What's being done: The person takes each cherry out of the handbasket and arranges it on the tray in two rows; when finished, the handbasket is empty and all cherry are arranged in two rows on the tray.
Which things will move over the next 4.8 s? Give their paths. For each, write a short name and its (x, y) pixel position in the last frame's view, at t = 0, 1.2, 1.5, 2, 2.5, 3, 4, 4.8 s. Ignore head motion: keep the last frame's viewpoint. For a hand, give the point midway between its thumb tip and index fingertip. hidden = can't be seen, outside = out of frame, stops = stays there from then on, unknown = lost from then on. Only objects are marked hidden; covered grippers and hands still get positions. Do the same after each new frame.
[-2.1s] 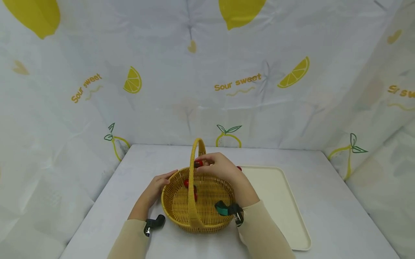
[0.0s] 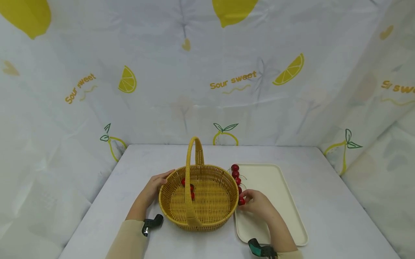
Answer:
right hand: (245, 205) (247, 203) (249, 197) (244, 185) (229, 177) (210, 170) (190, 172) (190, 184)

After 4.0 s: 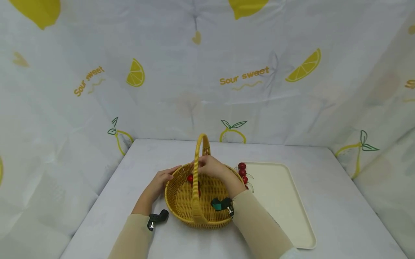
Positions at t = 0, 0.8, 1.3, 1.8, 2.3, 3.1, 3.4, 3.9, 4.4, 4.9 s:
red cherry: (190, 178) (190, 178) (186, 184) (183, 184) (182, 180) (192, 170) (202, 170) (229, 174) (251, 189) (255, 206)
right hand: (197, 170) (196, 181) (194, 183) (192, 185) (191, 180) (205, 171) (213, 172) (240, 177) (261, 193) (265, 210)

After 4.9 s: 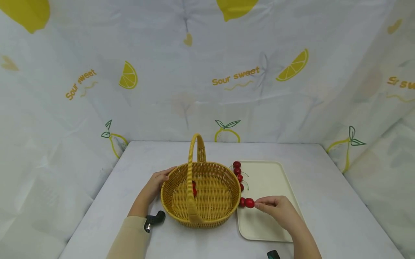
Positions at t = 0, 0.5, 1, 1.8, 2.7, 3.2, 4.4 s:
red cherry: (250, 203) (244, 211) (242, 207) stops
right hand: (259, 206) (255, 214) (252, 208) (257, 197) (232, 174) (208, 166) (195, 181)

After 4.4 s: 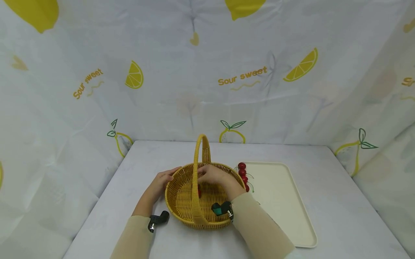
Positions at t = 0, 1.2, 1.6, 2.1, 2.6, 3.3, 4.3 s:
red cherry: (198, 185) (191, 180) (193, 174) (208, 170) (225, 175) (251, 196) (249, 220)
right hand: (200, 182) (197, 186) (198, 176) (211, 171) (229, 177) (255, 199) (254, 224)

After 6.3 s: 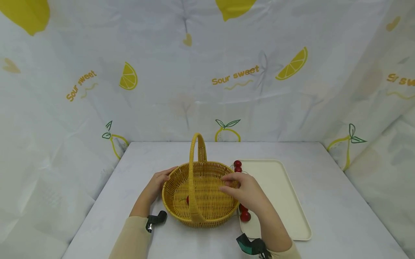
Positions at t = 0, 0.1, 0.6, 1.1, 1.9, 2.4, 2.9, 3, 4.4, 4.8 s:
red cherry: (189, 200) (189, 200) (189, 200) (189, 200) (189, 200) (193, 198) (198, 196) (198, 194) (233, 196) (248, 214)
right hand: (225, 185) (220, 186) (200, 192) (193, 198) (197, 203) (197, 205) (200, 204) (200, 202) (238, 200) (253, 218)

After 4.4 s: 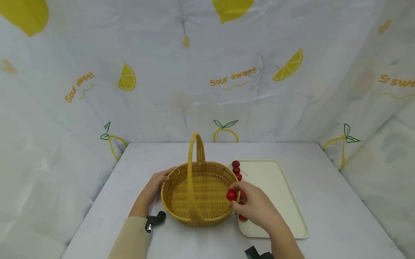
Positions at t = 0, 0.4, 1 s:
red cherry: (231, 195) (247, 213) (246, 228)
right hand: (237, 199) (252, 216) (249, 232)

